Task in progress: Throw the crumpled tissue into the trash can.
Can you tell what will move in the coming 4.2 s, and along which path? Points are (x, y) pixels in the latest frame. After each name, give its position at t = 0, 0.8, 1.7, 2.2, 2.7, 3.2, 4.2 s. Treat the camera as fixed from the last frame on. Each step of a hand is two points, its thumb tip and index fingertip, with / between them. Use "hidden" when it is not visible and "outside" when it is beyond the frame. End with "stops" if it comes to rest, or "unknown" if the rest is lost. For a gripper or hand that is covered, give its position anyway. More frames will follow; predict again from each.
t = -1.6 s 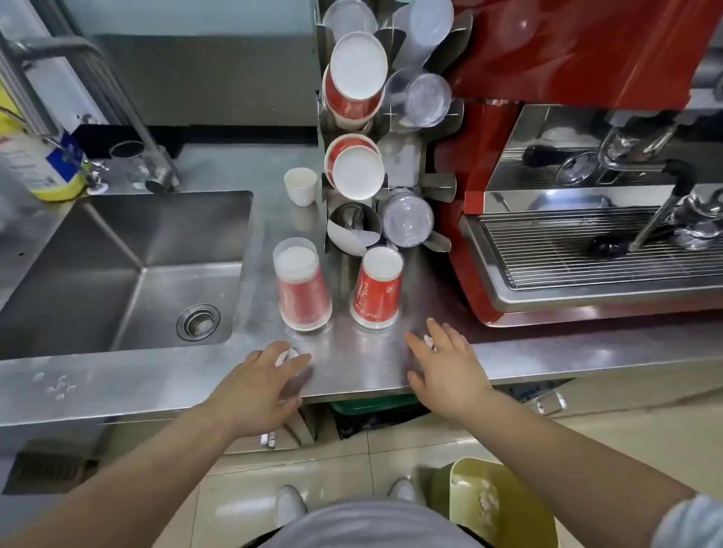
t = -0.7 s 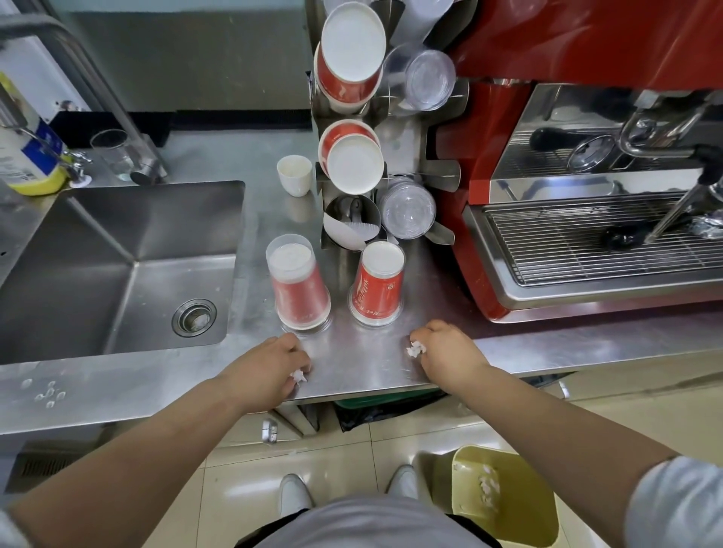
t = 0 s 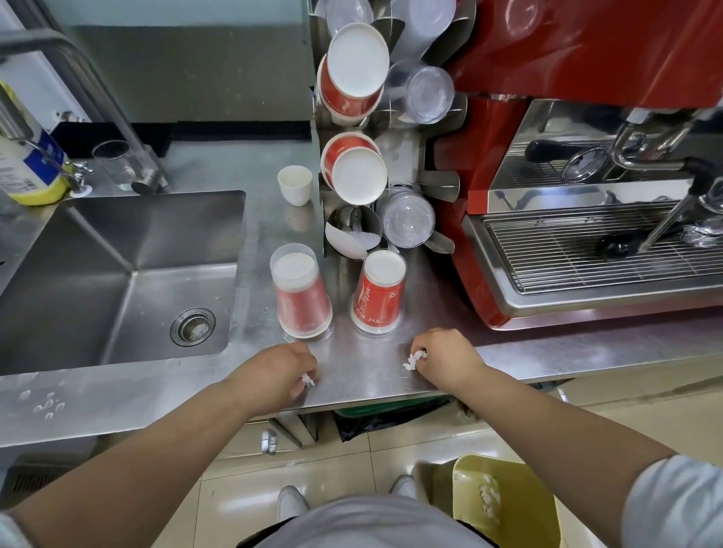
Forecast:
crumpled white tissue: (307, 380) (290, 295) (291, 236) (553, 368) outside (511, 547) (477, 495)
crumpled white tissue: (415, 359) (368, 269) (374, 240) (621, 393) outside outside (499, 508)
left hand: (299, 379)/(316, 379) (285, 302)/(308, 291) (289, 242)/(317, 239) (538, 368)/(550, 364) (620, 546)/(629, 546) outside (474, 497)/(475, 495)
right hand: (418, 359)/(413, 361) (369, 276)/(361, 271) (370, 250)/(364, 239) (609, 399)/(610, 391) outside outside (505, 511)/(497, 505)

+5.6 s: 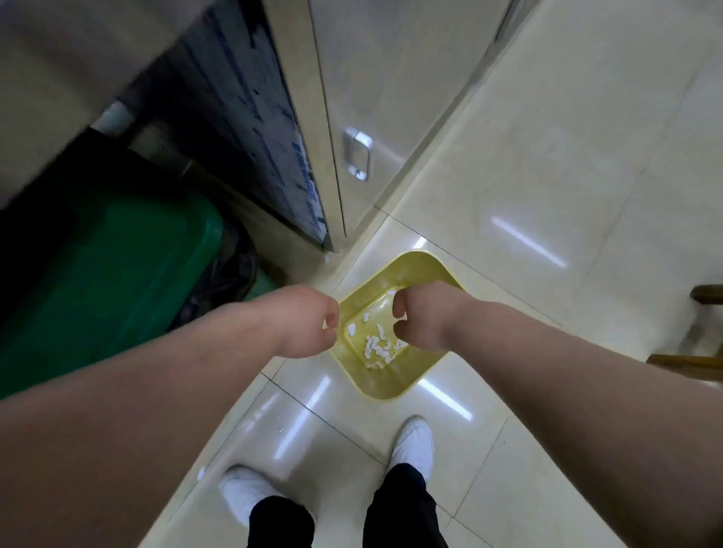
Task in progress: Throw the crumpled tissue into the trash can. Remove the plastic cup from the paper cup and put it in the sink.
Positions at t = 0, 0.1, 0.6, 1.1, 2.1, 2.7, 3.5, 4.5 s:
left hand: (337, 331)/(337, 322) (316, 332)/(318, 319) unknown

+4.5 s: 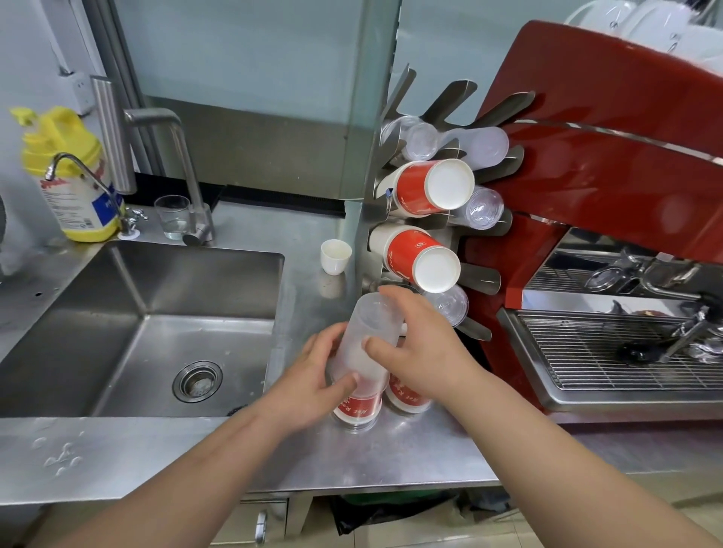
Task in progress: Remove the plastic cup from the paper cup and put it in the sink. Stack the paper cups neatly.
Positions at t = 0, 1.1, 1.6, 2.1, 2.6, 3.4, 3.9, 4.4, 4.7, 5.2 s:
frosted plastic cup: (367, 343) (152, 391) (113, 441) (124, 441) (119, 448) (154, 443) stops
red paper cup: (359, 395) (359, 395) (359, 395) (359, 395) (359, 395) (359, 395) (359, 395) (359, 395) (368, 383) (373, 386)
left hand: (359, 376)/(355, 323) (176, 426)/(147, 360) (134, 471)/(113, 410) (143, 468)/(126, 410) (119, 449)/(114, 403) (248, 337)/(263, 308) (410, 362)/(423, 337) (377, 379)/(378, 318) (378, 382)/(380, 345) (382, 378)/(386, 347)
right hand: (366, 341)/(373, 287) (145, 400)/(140, 330) (117, 442)/(100, 383) (126, 438)/(111, 378) (143, 436)/(119, 390) (288, 338)/(265, 310) (467, 364)/(443, 339) (417, 375)/(399, 342) (395, 377)/(387, 360) (388, 373)/(385, 356)

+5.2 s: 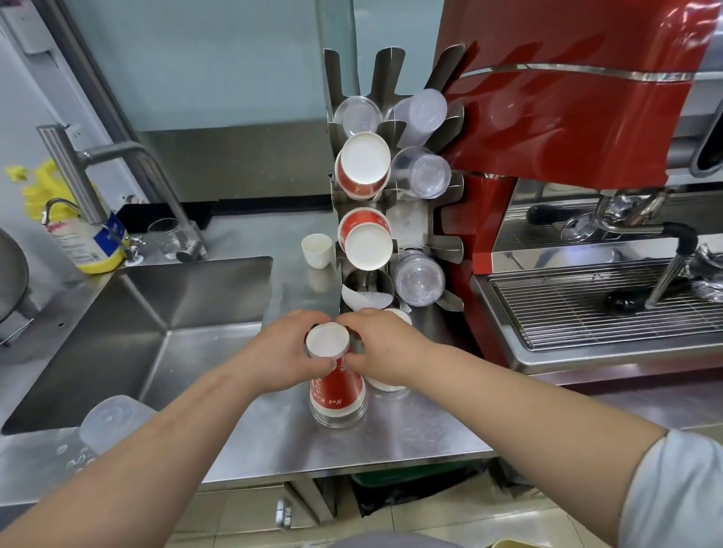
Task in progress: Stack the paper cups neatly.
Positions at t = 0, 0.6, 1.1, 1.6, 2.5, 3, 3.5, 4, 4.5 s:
red paper cup: (334, 369) (340, 394) (338, 395) (339, 377) (253, 350) (222, 402) (241, 416) stops
clear plastic cup: (339, 416) (343, 439) (342, 444) (348, 405) stops
left hand: (335, 361)/(338, 330) (333, 394)/(333, 349) (336, 395)/(337, 351) (334, 374)/(339, 329) (231, 362)/(229, 297) (190, 414)/(200, 382) (206, 421)/(223, 390) (214, 428)/(231, 390) (213, 423)/(231, 391)
right hand: (342, 355)/(340, 339) (344, 442)/(357, 366) (348, 448)/(355, 383) (375, 416)/(368, 380) (238, 383)/(243, 315) (212, 426)/(213, 371) (223, 433)/(230, 387) (234, 436)/(235, 387) (238, 428)/(244, 398)

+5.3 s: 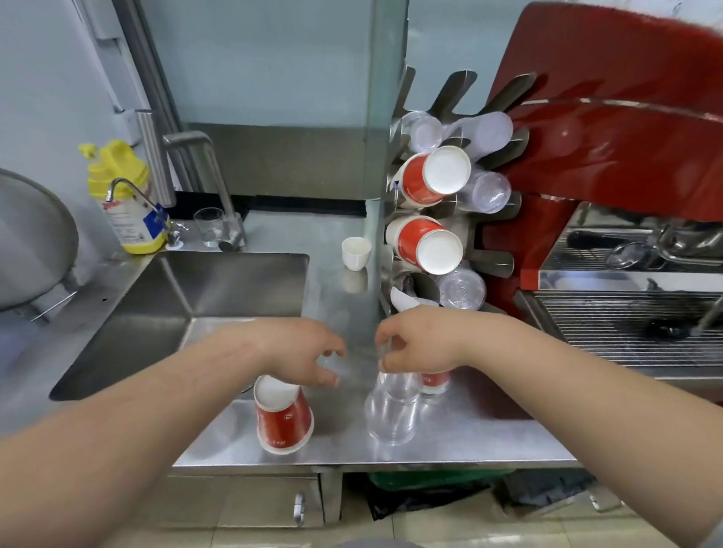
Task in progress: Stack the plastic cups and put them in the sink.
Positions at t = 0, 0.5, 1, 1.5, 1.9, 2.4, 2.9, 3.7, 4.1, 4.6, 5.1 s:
clear plastic cup: (434, 379) (434, 379) (439, 353) (437, 357) (447, 359) (470, 344) (453, 339) (396, 374) (382, 392) (374, 401) (372, 400)
left hand: (342, 376)/(351, 348) (399, 378)/(404, 336) (438, 351)/(441, 316) (460, 355)/(449, 323) (471, 354)/(463, 318) (500, 346)/(494, 294) (478, 352)/(475, 284) (410, 379)/(409, 319) (395, 392)/(396, 337) (389, 403)/(388, 348) (389, 406)/(388, 349)
right hand: (379, 363)/(374, 345) (441, 374)/(435, 356) (449, 357)/(449, 332) (443, 394)/(449, 358) (442, 405)/(456, 345) (471, 396)/(490, 332) (459, 386)/(475, 321) (397, 414)/(399, 365) (386, 427)/(389, 382) (381, 436)/(383, 390) (385, 431)/(384, 398)

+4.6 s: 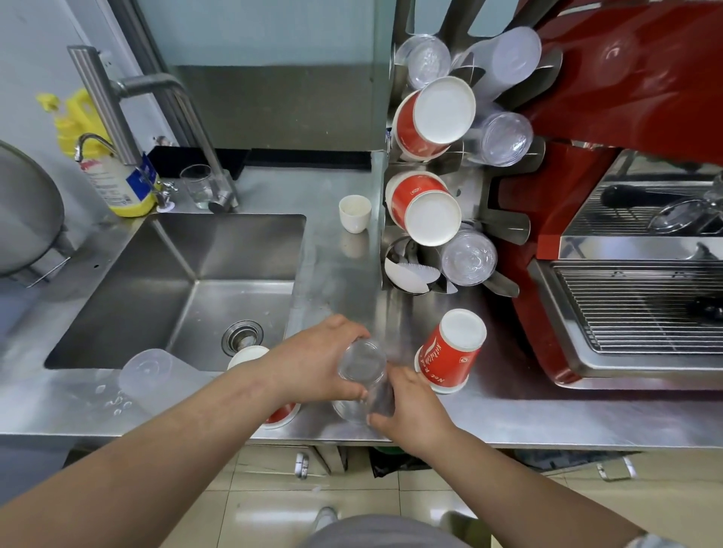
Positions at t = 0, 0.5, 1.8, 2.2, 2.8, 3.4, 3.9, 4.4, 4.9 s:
red paper cup: (451, 351) (451, 351) (454, 357) (456, 365) (469, 353) (473, 321) (339, 308) (218, 325) (236, 362)
left hand: (371, 389)/(375, 327) (371, 392)/(374, 328) (466, 365)/(481, 311) (466, 373)/(477, 329) (482, 369)/(498, 316) (466, 350)/(502, 261) (314, 343)/(326, 238) (174, 353)/(195, 261) (212, 375)/(232, 301)
right hand: (368, 416)/(374, 367) (373, 411)/(375, 375) (449, 378)/(468, 347) (447, 400)/(463, 355) (465, 392)/(473, 340) (471, 369)/(485, 297) (360, 356)/(362, 278) (244, 369)/(240, 305) (254, 393)/(259, 335)

